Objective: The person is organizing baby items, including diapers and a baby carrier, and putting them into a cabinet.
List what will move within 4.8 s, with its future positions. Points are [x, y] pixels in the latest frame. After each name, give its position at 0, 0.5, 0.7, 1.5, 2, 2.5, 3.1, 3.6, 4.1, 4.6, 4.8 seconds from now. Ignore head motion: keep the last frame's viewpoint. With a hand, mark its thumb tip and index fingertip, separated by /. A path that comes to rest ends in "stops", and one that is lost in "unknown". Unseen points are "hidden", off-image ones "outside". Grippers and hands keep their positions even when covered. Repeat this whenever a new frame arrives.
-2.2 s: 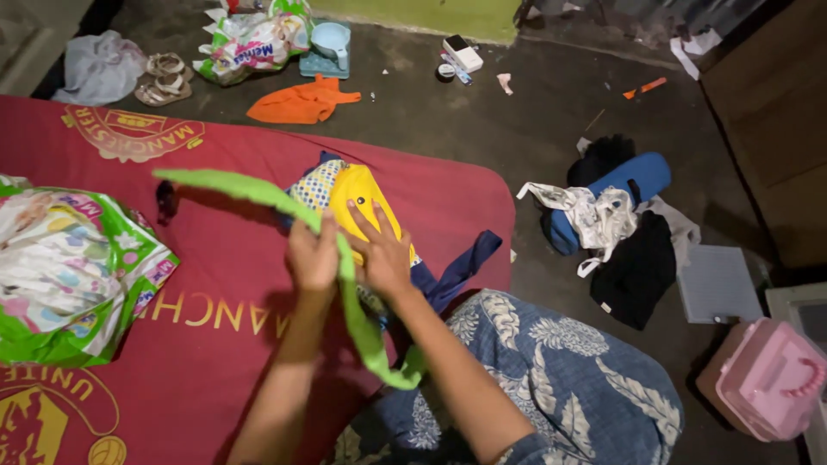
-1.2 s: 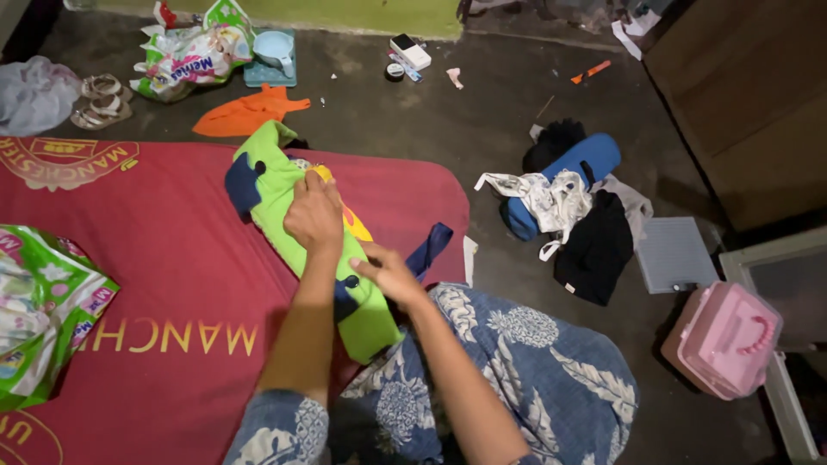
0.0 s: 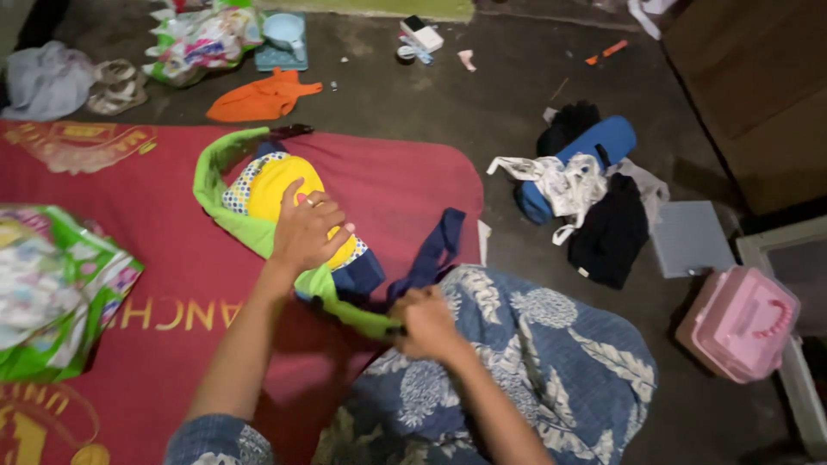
green, yellow and navy baby carrier: [287, 217] [224, 248] [230, 255] [250, 243] [261, 243] [272, 239] [271, 223] [264, 224] stops
left hand: [351, 228]/[339, 226] [278, 268]/[274, 264] [282, 284]/[277, 281] [184, 191]/[142, 177] [155, 128]/[149, 114] [256, 210]/[254, 183] [246, 194]/[264, 174] [247, 198]/[271, 181] [247, 188]/[261, 172] [247, 192]/[269, 178] [244, 198]/[271, 177]
right hand: [392, 344]/[387, 322] [376, 250]/[366, 241] [328, 234]/[314, 227] [251, 238]/[220, 206] [260, 232]/[232, 201] [265, 224]/[263, 213] [297, 216]/[291, 206] [291, 213]/[286, 198] [288, 218]/[286, 202] stops

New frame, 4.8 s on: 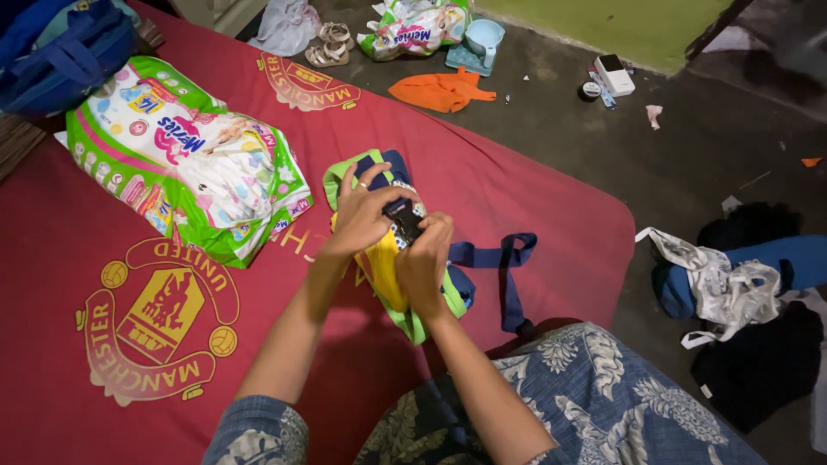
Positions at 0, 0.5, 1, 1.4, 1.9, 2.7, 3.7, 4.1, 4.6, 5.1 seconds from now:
green, yellow and navy baby carrier: [394, 242] [392, 247] [393, 259] [390, 247] [419, 289] [406, 210] [412, 238] [414, 233] [414, 216] [429, 214]
left hand: [385, 212]/[415, 200] [385, 224]/[422, 198] [374, 235]/[356, 171] [362, 230]/[354, 217] [379, 251]/[401, 253] [412, 256]/[389, 235] [417, 285]/[402, 262] [433, 278]/[424, 258] [425, 268]/[419, 253] [437, 269]/[436, 258]
right hand: [418, 243]/[422, 224] [395, 227]/[416, 205] [433, 263]/[442, 212] [450, 270]/[457, 256] [458, 240]/[484, 222] [478, 301]/[473, 283] [484, 277]/[491, 257] [481, 268]/[470, 258] [483, 269]/[477, 262] [445, 303]/[473, 271]

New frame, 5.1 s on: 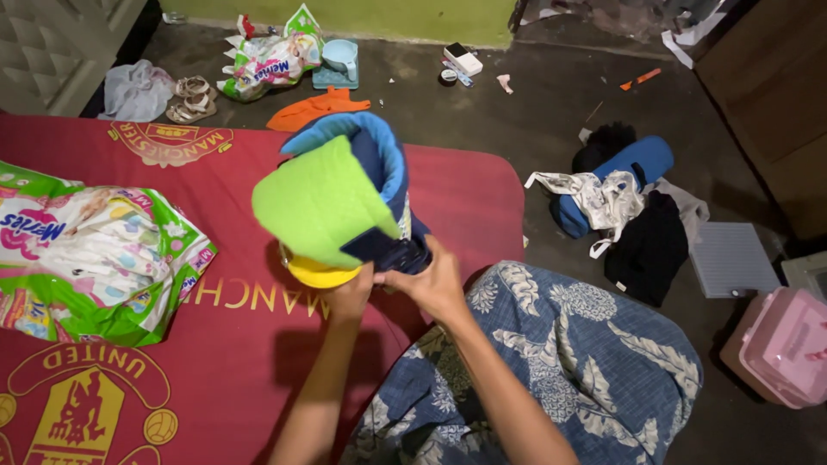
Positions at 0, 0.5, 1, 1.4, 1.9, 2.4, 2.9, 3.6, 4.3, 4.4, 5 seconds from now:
green, yellow and navy baby carrier: [342, 200] [402, 191] outside hidden hidden outside outside outside outside stops
pink plastic box with handle: [782, 346] [782, 346] [782, 346] [782, 346] [782, 346] [782, 346] [782, 346] [782, 346] outside [815, 456] outside
left hand: [366, 253]/[361, 241] [401, 222]/[357, 197] [688, 224]/[655, 171] outside outside outside outside outside [815, 390]/outside [760, 399]/[778, 391] [803, 460]/[782, 436]
right hand: [378, 278]/[397, 243] [428, 276]/[435, 241] [765, 367]/outside outside outside outside outside outside [816, 448]/outside [770, 444]/[784, 450] outside

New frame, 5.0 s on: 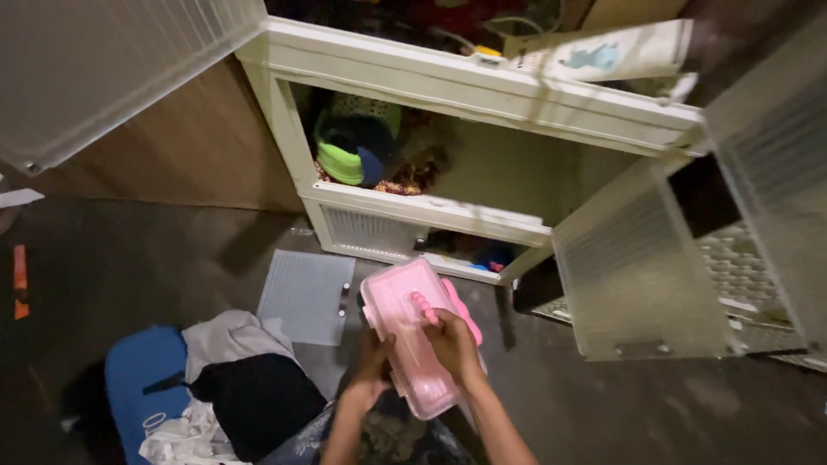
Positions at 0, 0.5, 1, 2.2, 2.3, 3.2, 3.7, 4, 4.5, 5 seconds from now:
pink plastic box with handle: [419, 336] [426, 300] [417, 296] outside stops
black power adapter with cord: hidden hidden hidden outside outside outside outside [459, 1] [358, 9] [233, 37]
left hand: [394, 333]/[386, 320] [401, 295]/[370, 280] [372, 241]/[355, 217] [317, 7]/outside [314, 3]/outside outside outside outside [293, 2]/outside [263, 60]/[245, 17]
right hand: [424, 325]/[422, 320] [433, 288]/[431, 268] [421, 302]/[419, 289] outside outside [415, 7]/outside outside outside [332, 43]/outside outside

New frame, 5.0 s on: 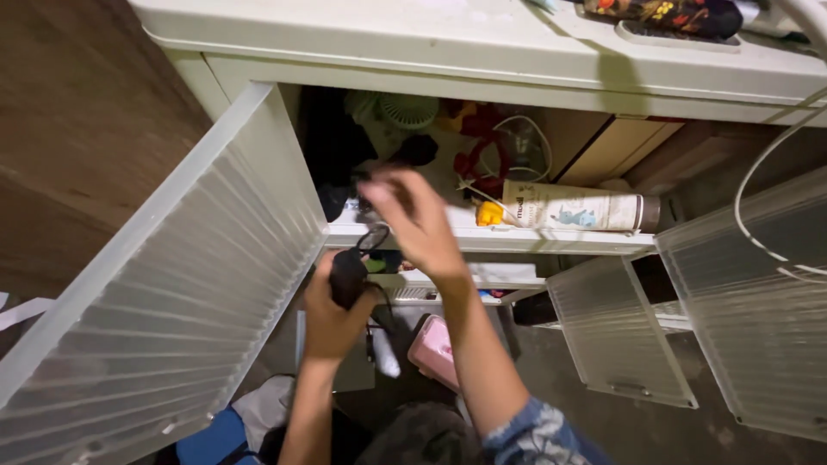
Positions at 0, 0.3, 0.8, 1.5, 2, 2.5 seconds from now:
black power adapter with cord: [348, 276] [341, 283] [349, 279] [459, 246] [500, 194] [491, 191]
black folded cloth: [332, 152] [334, 143] [397, 161] [757, 221] [773, 193] [772, 180]
left hand: [374, 289]/[353, 256] [368, 288]/[349, 267] [377, 280]/[366, 268] [483, 256]/[468, 240] [508, 208]/[484, 210] [500, 200]/[481, 208]
right hand: [376, 192]/[376, 177] [318, 179]/[342, 147] [428, 182]/[439, 153] [767, 242]/[798, 226] [795, 184]/[794, 168] [759, 167]/[782, 160]

